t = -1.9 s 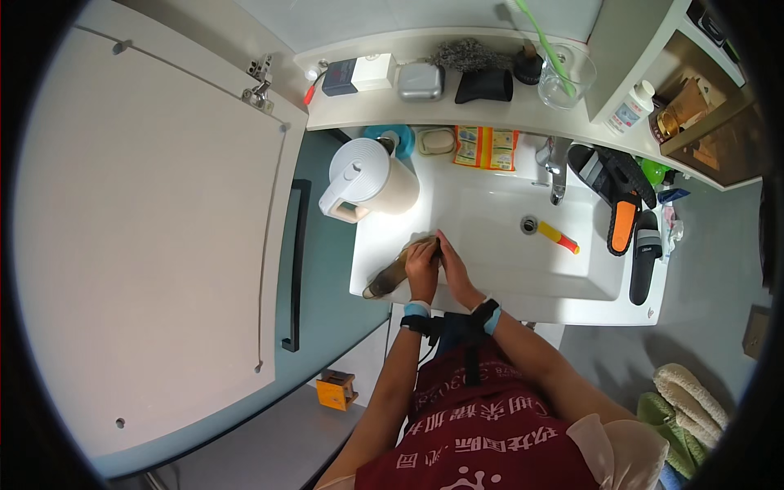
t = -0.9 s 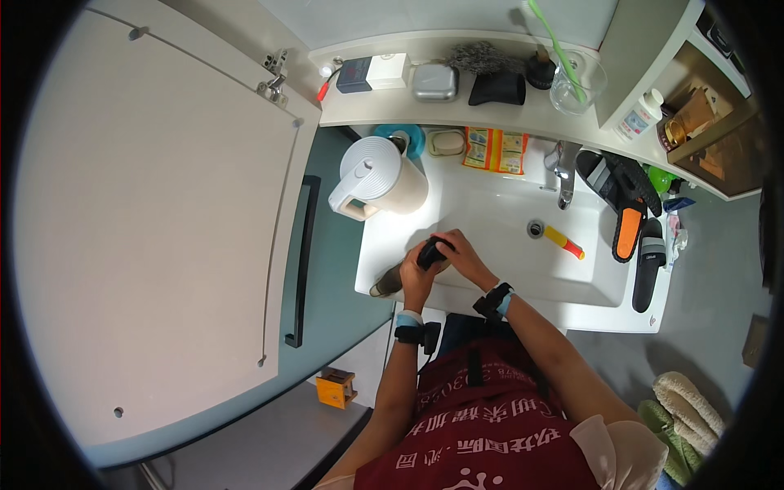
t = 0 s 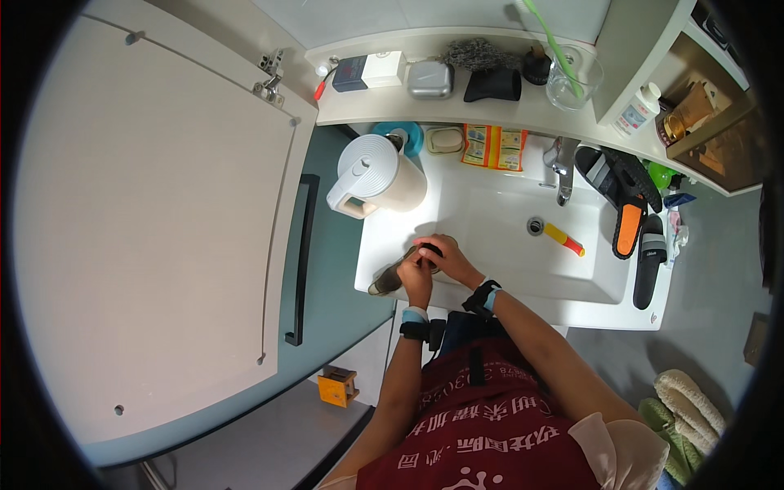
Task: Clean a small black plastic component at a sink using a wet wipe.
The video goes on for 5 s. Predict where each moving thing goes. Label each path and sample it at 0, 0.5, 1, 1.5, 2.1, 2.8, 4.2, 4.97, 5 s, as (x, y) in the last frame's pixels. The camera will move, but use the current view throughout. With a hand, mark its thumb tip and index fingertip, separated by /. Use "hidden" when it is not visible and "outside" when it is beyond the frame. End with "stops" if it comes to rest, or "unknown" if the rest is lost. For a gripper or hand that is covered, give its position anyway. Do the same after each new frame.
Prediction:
right hand: (427, 246)/(419, 244) (428, 254)/(417, 245) (444, 260)/(425, 233) (436, 251)/(439, 237) (443, 241)/(444, 232) (440, 238)/(440, 231) (442, 232)/(440, 238) (446, 248)/(439, 235) (446, 249)/(438, 235)

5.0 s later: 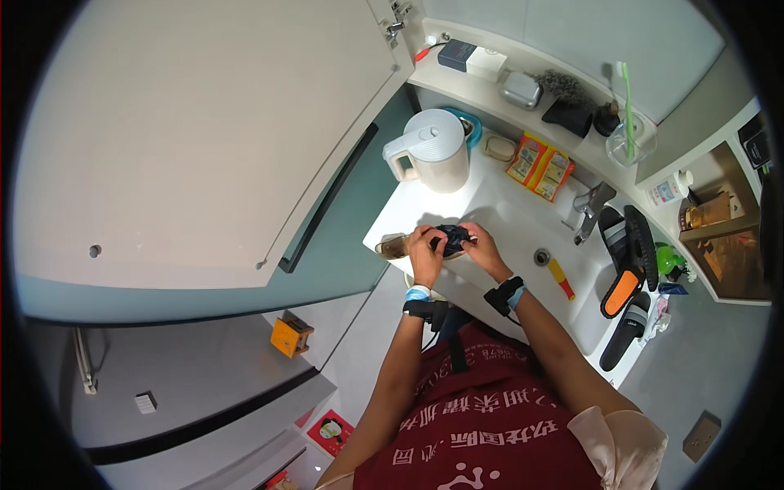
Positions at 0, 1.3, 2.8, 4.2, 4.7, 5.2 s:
left hand: (446, 239)/(441, 234) (443, 231)/(440, 228) (446, 224)/(444, 225) (440, 239)/(440, 246) (436, 245)/(435, 243) (447, 254)/(445, 256)
right hand: (462, 241)/(460, 226) (456, 229)/(458, 226) (453, 224)/(456, 226) (468, 234)/(469, 234) (458, 252)/(454, 247) (459, 249)/(459, 248)

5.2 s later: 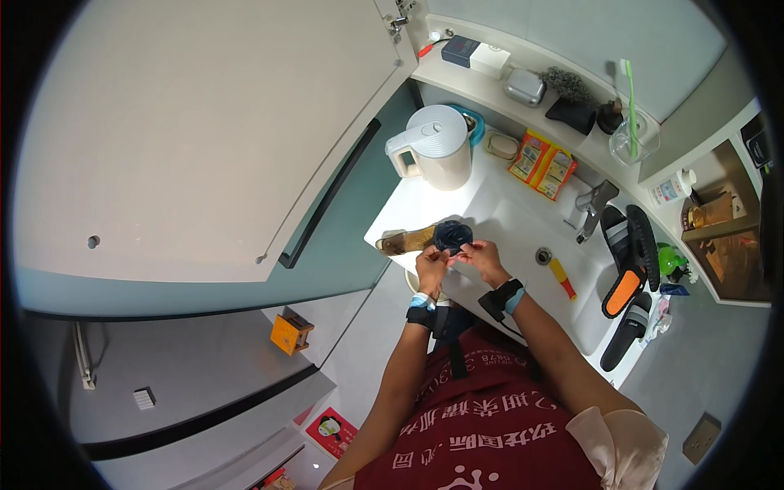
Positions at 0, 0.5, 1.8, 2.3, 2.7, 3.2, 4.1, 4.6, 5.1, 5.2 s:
right hand: (461, 247)/(461, 246) (465, 248)/(465, 245) (467, 253)/(466, 249) (469, 248)/(467, 248) (465, 246)/(465, 250) (470, 247)/(467, 249) (466, 240)/(467, 237) (461, 232)/(460, 234) stops

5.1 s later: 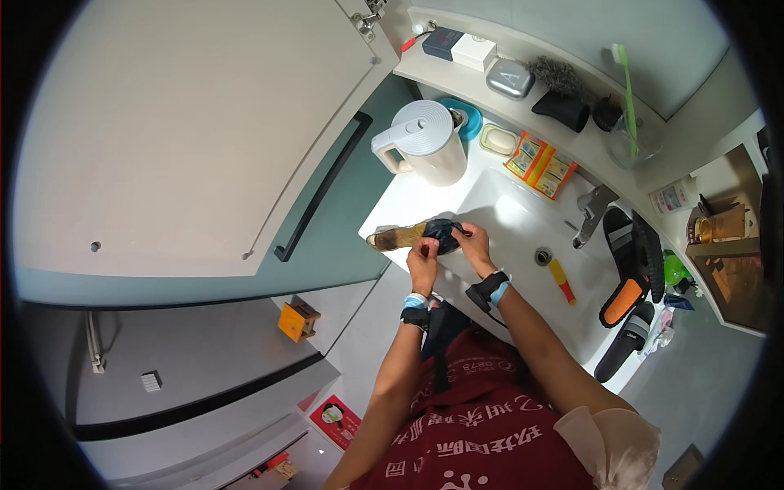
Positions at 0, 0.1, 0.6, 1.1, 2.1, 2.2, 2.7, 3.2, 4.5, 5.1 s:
right hand: (454, 226)/(453, 230) (455, 225)/(455, 230) (456, 235)/(458, 231) (453, 248)/(453, 231) stops

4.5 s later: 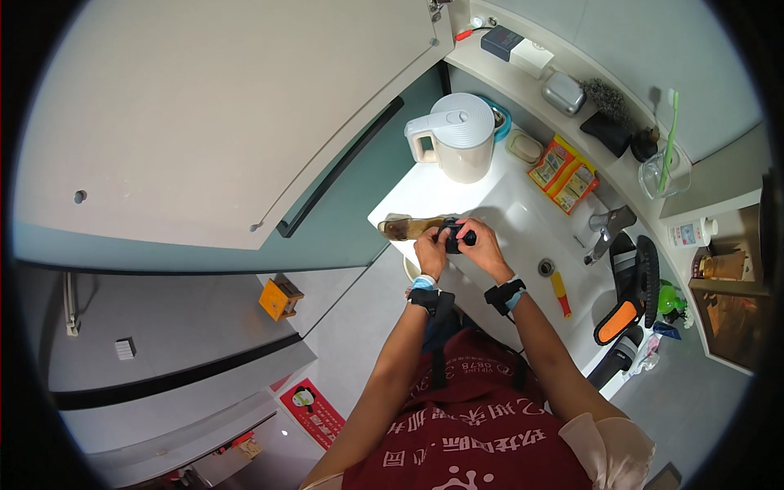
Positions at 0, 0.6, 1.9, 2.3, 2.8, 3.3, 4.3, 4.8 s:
left hand: (447, 228)/(442, 234) (444, 228)/(442, 235) (460, 223)/(455, 222) (450, 216)/(449, 220) (429, 234)/(428, 227) (447, 235)/(446, 239) (450, 222)/(447, 228) (453, 217)/(449, 226)
right hand: (462, 242)/(465, 234) (463, 241)/(465, 235) (468, 245)/(468, 247) (477, 236)/(474, 230) (473, 242)/(459, 227) stops

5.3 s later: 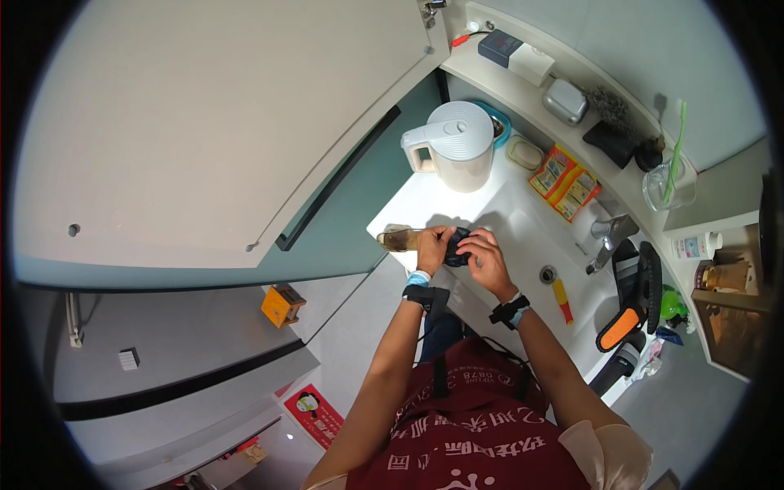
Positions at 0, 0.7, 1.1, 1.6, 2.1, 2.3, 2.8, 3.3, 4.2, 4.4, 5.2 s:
left hand: (455, 232)/(450, 236) (464, 228)/(455, 231) (453, 222)/(453, 227) (462, 233)/(460, 229) (469, 231)/(462, 230) (467, 227)/(460, 228) (465, 226)/(463, 225) (469, 242)/(467, 237) (454, 249)/(460, 242) (453, 249)/(457, 242) (439, 227)/(440, 216)
right hand: (475, 256)/(464, 253) (474, 262)/(462, 256) (481, 244)/(474, 228) (479, 259)/(467, 249) (479, 262)/(465, 252) (479, 262)/(466, 251) (492, 241)/(489, 228) (472, 240)/(474, 241) (466, 234)/(468, 238) (466, 235)/(470, 238) (580, 193)/(594, 195)

